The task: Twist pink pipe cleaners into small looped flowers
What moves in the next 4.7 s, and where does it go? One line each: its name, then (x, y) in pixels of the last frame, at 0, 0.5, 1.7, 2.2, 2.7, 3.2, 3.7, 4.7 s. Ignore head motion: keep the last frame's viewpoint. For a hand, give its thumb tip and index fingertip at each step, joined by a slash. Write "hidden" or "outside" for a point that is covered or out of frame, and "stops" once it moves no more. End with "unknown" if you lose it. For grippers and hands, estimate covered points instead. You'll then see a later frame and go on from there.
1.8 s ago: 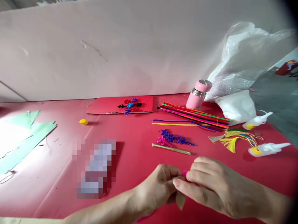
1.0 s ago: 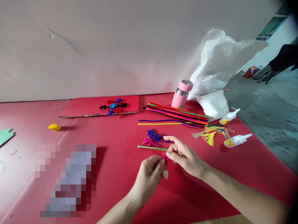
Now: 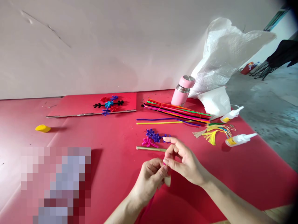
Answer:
pink pipe cleaner: (165, 164) (160, 156) (172, 152) (174, 149) (178, 147) (174, 153) (173, 152) (175, 154)
left hand: (170, 164)/(168, 176) (163, 158)/(164, 169) (171, 149)/(175, 149) (176, 146)/(177, 152) (184, 145)/(186, 149) (176, 150)/(179, 154) (178, 154)/(178, 153) (177, 153)/(177, 159)
right hand: (166, 160)/(164, 140) (165, 148)/(164, 133) (176, 161)/(172, 144) (183, 160)/(179, 143) (187, 159)/(183, 140) (184, 159)/(178, 146) (183, 164)/(181, 146) (183, 167)/(180, 146)

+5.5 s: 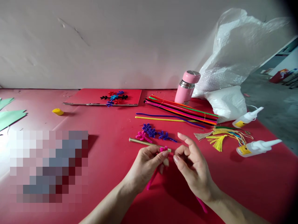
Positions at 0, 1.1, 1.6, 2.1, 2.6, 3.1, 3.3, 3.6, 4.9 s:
pink pipe cleaner: (165, 151) (164, 151) (162, 150) (161, 150) (164, 154) (159, 159) (158, 160) (159, 160) (158, 163)
left hand: (169, 151)/(170, 160) (171, 152)/(170, 157) (168, 151)/(166, 160) (168, 151)/(165, 160) (167, 151)/(167, 161) (162, 160)/(161, 166) (161, 161)/(161, 171) (161, 162)/(157, 176) (162, 162)/(159, 174)
right hand: (176, 158)/(178, 136) (175, 151)/(179, 135) (173, 153)/(173, 141) (174, 154)/(172, 144) (172, 162)/(173, 146) (169, 166)/(168, 152) (168, 167)/(166, 152) (169, 166)/(165, 149) (168, 172)/(161, 151)

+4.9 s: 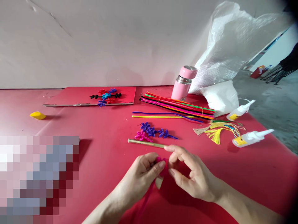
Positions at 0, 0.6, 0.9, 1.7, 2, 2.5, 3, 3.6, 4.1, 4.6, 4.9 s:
pink pipe cleaner: (163, 163) (163, 162) (163, 162) (161, 161) (162, 158) (164, 160) (161, 159) (160, 160) (171, 172) (164, 167) (166, 167)
left hand: (167, 162)/(165, 174) (167, 163)/(170, 173) (169, 163)/(170, 176) (166, 160)/(165, 172) (166, 159)/(164, 170) (166, 163)/(164, 177) (166, 159)/(164, 171) (166, 160)/(164, 175) (167, 176)/(169, 189) (172, 167)/(170, 182) (171, 170)/(169, 184)
right hand: (174, 171)/(166, 150) (174, 168)/(176, 146) (174, 167)/(175, 146) (173, 166)/(170, 155) (172, 163)/(171, 143) (173, 160)/(171, 142) (173, 162)/(173, 142) (173, 169)/(166, 159) (171, 170)/(165, 148) (176, 175)/(167, 160) (175, 169)/(169, 143)

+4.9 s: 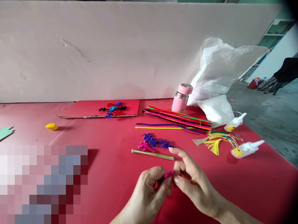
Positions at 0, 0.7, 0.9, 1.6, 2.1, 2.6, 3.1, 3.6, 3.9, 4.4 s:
pink pipe cleaner: (168, 175) (167, 174) (168, 172) (161, 164) (165, 159) (158, 146) (161, 147) (161, 147) (166, 151) (163, 158)
left hand: (173, 178)/(171, 192) (173, 176)/(172, 186) (173, 174)/(172, 183) (164, 163)/(166, 166) (173, 162)/(172, 161) (161, 145)/(160, 142) (162, 148)/(162, 149) (164, 149)/(164, 154) (167, 151)/(166, 160) (162, 157)/(160, 168)
right hand: (176, 178)/(170, 152) (174, 170)/(170, 152) (174, 166)/(169, 150) (175, 162)/(174, 147) (173, 155)/(170, 138) (171, 150)/(171, 135) (171, 156)/(170, 140) (169, 158)/(172, 137) (171, 158)/(171, 139) (171, 166)/(167, 145)

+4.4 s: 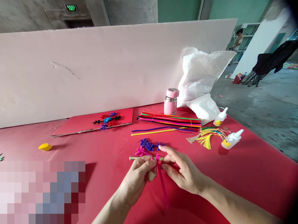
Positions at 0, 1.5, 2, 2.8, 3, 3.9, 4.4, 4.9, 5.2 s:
pink pipe cleaner: (158, 160) (159, 173) (154, 168) (158, 167) (151, 161) (155, 170) (158, 168) (149, 161) (156, 170)
left hand: (157, 159)/(155, 170) (159, 175)/(149, 188) (155, 163)/(153, 177) (160, 172)/(161, 185) (153, 161)/(154, 176) (153, 162)/(154, 176) (158, 172)/(158, 185) (147, 159)/(148, 170) (158, 168)/(158, 183)
right hand: (165, 166)/(159, 147) (159, 180)/(154, 156) (164, 168)/(157, 148) (159, 164)/(158, 147) (163, 159)/(158, 163) (163, 174)/(152, 160) (160, 167)/(157, 149) (162, 166)/(158, 158) (162, 177)/(155, 156)

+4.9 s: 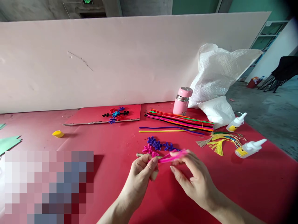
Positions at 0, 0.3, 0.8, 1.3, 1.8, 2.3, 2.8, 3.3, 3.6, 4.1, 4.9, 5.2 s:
pink pipe cleaner: (159, 160) (167, 171) (169, 170) (165, 168) (165, 166) (165, 167) (168, 169) (160, 160) (159, 157) (154, 154) (169, 165) (169, 164)
left hand: (157, 158)/(157, 170) (169, 169)/(168, 184) (168, 173)/(169, 186) (168, 168)/(166, 181) (167, 169)/(169, 182) (166, 166)/(166, 179) (168, 172)/(170, 183) (160, 160)/(161, 171) (157, 158)/(158, 162) (159, 159)/(160, 172) (173, 172)/(175, 182) (171, 171)/(173, 183)
right hand: (173, 167)/(169, 158) (172, 178)/(169, 157) (171, 164)/(167, 150) (171, 177)/(168, 155) (170, 161)/(165, 151) (170, 176)/(165, 158) (170, 163)/(167, 151) (176, 161)/(173, 158) (177, 166)/(172, 163) (177, 167)/(172, 155) (171, 161)/(169, 149) (179, 155)/(174, 144)

